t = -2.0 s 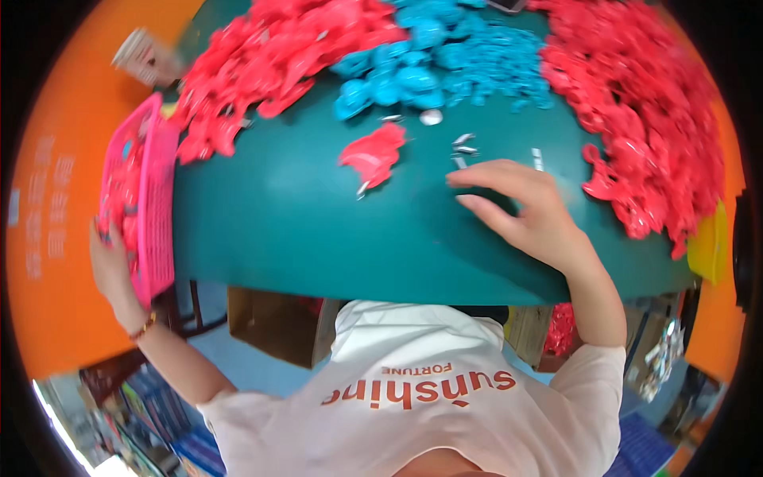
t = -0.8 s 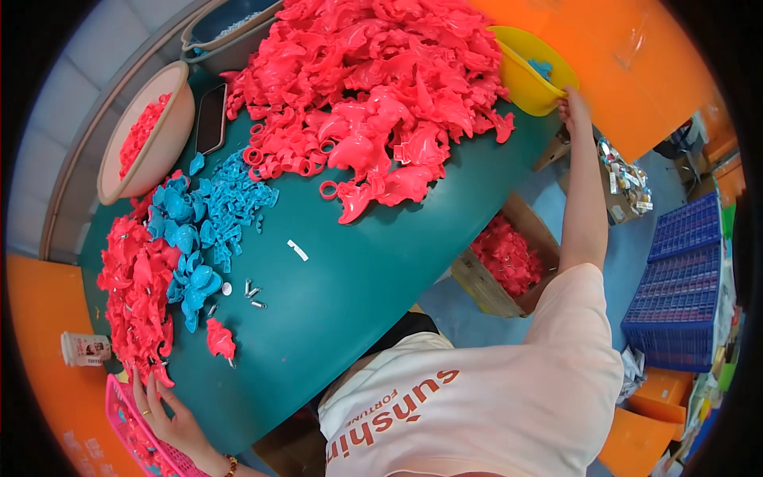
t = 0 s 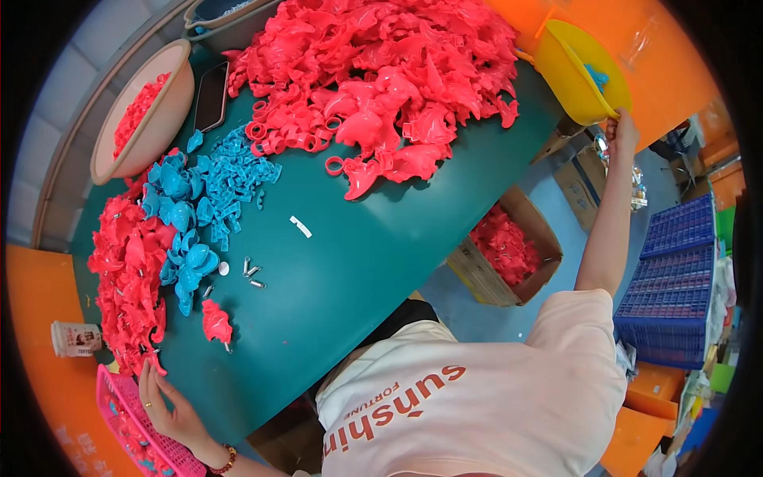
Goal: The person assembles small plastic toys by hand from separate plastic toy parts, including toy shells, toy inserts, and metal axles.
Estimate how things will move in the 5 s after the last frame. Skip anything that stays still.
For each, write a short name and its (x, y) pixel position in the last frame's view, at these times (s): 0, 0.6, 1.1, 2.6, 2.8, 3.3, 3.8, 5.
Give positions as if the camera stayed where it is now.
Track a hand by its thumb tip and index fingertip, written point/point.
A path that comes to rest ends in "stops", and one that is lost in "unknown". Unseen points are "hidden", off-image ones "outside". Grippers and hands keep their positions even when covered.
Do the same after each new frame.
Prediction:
yellow plastic bowl of toy parts: (581, 74) (458, 122) (410, 126) (382, 140) (379, 150) (389, 154) (582, 81) (695, 215)
silver foil wrapper: hidden hidden hidden hidden hidden (250, 102) (155, 215) (421, 172)
left hand: (157, 378)/(150, 367) (208, 283)/(202, 260) (380, 202)/(424, 172) (419, 149)/(435, 135) (420, 169)/(433, 157) (229, 164)/(222, 140) (150, 230)/(145, 222) (390, 189)/(406, 169)
right hand: (617, 106)/(614, 113) (605, 111)/(589, 70) (530, 100)/(503, 54) (506, 99)/(483, 52) (495, 111)/(473, 65) (511, 138)/(486, 107) (618, 115)/(613, 120) (439, 182)/(426, 163)

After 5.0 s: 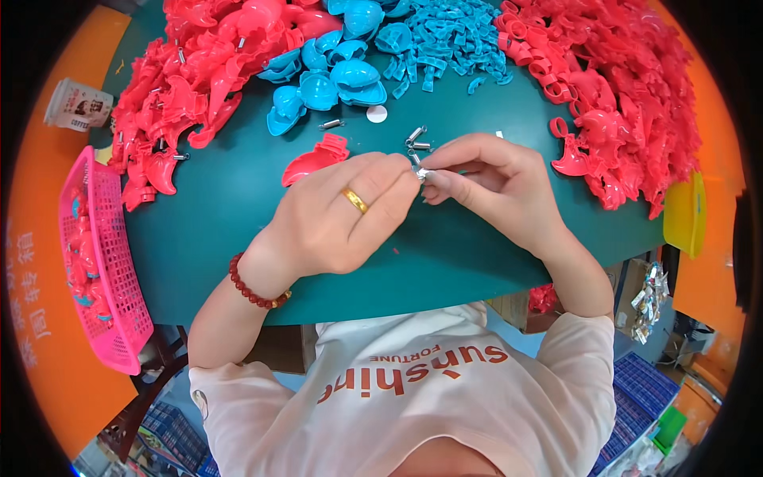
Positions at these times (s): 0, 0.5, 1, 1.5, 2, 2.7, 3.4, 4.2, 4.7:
silver foil wrapper: (421, 174) (430, 187) (439, 179) (429, 173) (427, 179) (421, 180) (427, 157) (408, 165) (430, 196)
left hand: (390, 191)/(405, 171) (396, 205)/(412, 180) (411, 206)/(422, 193) (417, 185)/(411, 164) (407, 182)/(405, 171) (392, 167)/(402, 169) (389, 160)/(399, 155) (384, 167)/(390, 168) (403, 176)/(401, 172)
right hand: (439, 184)/(425, 165) (448, 191)/(446, 177) (454, 164)/(446, 163) (446, 181)/(446, 171) (440, 187)/(439, 171) (449, 175)/(436, 161) (454, 179)/(453, 162) (450, 187)/(439, 160) (467, 209)/(463, 206)

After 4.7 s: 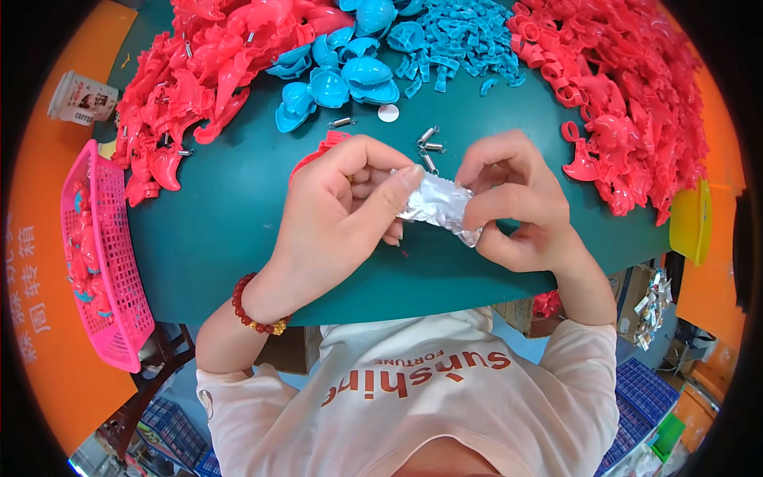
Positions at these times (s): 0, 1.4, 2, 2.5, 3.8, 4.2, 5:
silver foil wrapper: (439, 204) hidden (468, 291) (429, 251) (439, 255) (435, 239) (391, 246)
left hand: (414, 184)/(412, 181) outside (409, 313)/(431, 287) (410, 270)/(413, 239) (415, 263)/(422, 239) (415, 257)/(417, 237) (388, 244)/(389, 212)
right hand: (472, 217)/(469, 213) (553, 440)/(530, 451) (463, 324)/(475, 280) (444, 268)/(448, 213) (452, 264)/(440, 231) (448, 250)/(442, 236) (428, 268)/(425, 249)

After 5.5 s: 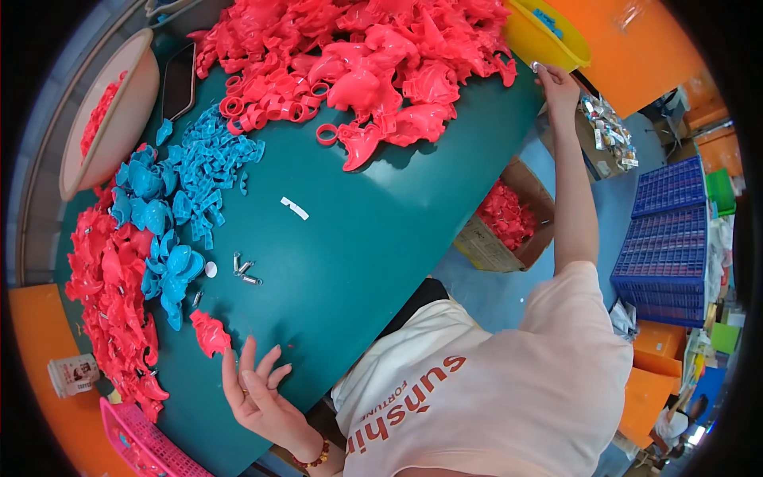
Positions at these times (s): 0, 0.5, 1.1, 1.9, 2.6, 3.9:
red toy shell half with metal spring: (210, 333) (210, 333) (210, 333) (210, 333) (212, 333) (240, 302)
left hand: (242, 372)/(227, 346) (238, 386)/(224, 365) (228, 399)/(220, 384) (169, 335)/(139, 318) (202, 325)/(197, 310) (257, 323)/(233, 320)
right hand: (538, 63)/(539, 63) (529, 64)/(530, 62) (538, 55)/(537, 48) (263, 267)/(243, 276) (252, 151)/(243, 145) (231, 266)/(222, 264)

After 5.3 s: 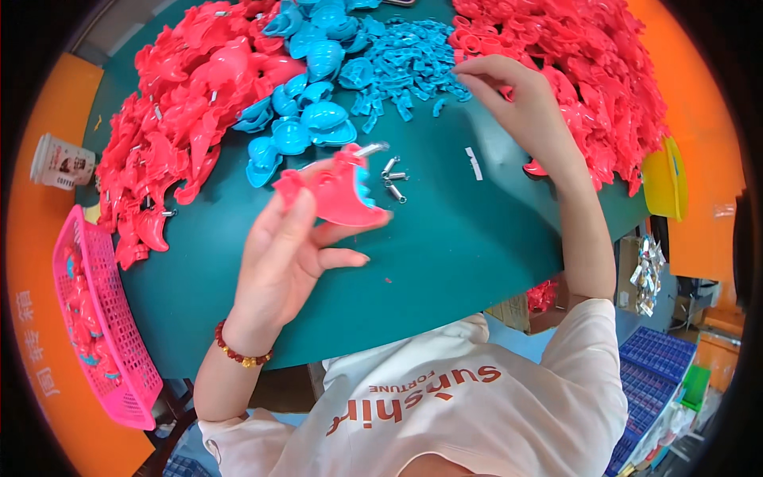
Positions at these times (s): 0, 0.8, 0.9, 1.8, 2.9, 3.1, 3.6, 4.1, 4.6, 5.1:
red toy shell half with metal spring: (331, 191) (352, 197) (357, 197) (340, 200) (377, 265) (382, 253) (380, 232) (348, 202) (337, 217) (341, 213)
small blue toothed toy insert: (362, 186) (384, 201) (388, 201) (380, 210) (400, 224) (404, 227) (398, 200) (358, 163) (366, 176) (365, 175)
blue domed toy belly insert: hidden (375, 93) (358, 147) (328, 166) (346, 246) (350, 239) (341, 228) (309, 200) (358, 236) (360, 238)
plain red toy shell half: hidden hidden hidden hidden (539, 156) (539, 156) (456, 184) (391, 162) (376, 207) (386, 207)
left hand: (291, 188)/(326, 158) (345, 206)/(347, 164) (349, 208)/(349, 170) (333, 207)/(344, 180) (310, 207)/(368, 203) (337, 243)/(380, 211) (315, 230)/(374, 185) (274, 205)/(340, 162) (369, 265)/(331, 183) (375, 269)/(340, 195)
right hand: (467, 83)/(459, 68) (392, 93)/(368, 64) (379, 142)/(356, 118) (373, 156)/(345, 153) (382, 228)/(358, 212) (505, 163)/(493, 135) (483, 182)/(466, 158) (394, 196)/(393, 113) (401, 255)/(378, 138) (408, 255)/(385, 132)

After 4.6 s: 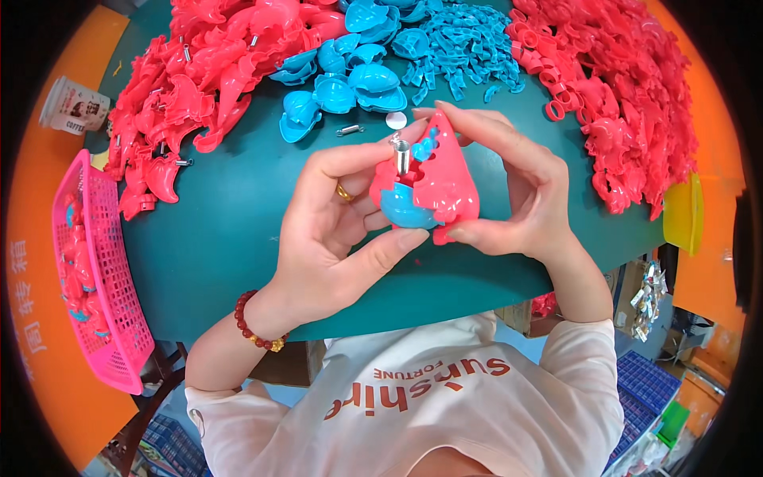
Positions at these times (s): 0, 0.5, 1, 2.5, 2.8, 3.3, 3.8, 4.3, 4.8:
red toy shell half with metal spring: (386, 185) (391, 181) (396, 198) (413, 202) (412, 192) (423, 153) (484, 111) (466, 118) (464, 114)
blue domed toy belly insert: (407, 209) (410, 211) (417, 222) (444, 174) (444, 173) (458, 176) (511, 135) (493, 135) (492, 131)
plain red toy shell half: (449, 179) (466, 181) (451, 189) (470, 211) (467, 211) (440, 220) (503, 169) (484, 170) (481, 168)
left hand: (411, 242)/(388, 146) (417, 248)/(397, 161) (419, 257)/(404, 171) (408, 234)/(404, 149) (405, 236)/(404, 149) (413, 226)/(410, 161) (338, 164)/(322, 106) (365, 343)/(406, 344) (406, 315)/(434, 309)
right hand: (445, 237)/(443, 108) (454, 238)/(454, 104) (448, 256)/(436, 125) (466, 232)/(434, 131) (459, 235)/(437, 132) (446, 240)/(450, 127) (485, 187)/(495, 103) (474, 178)/(486, 101) (473, 176)/(485, 97)

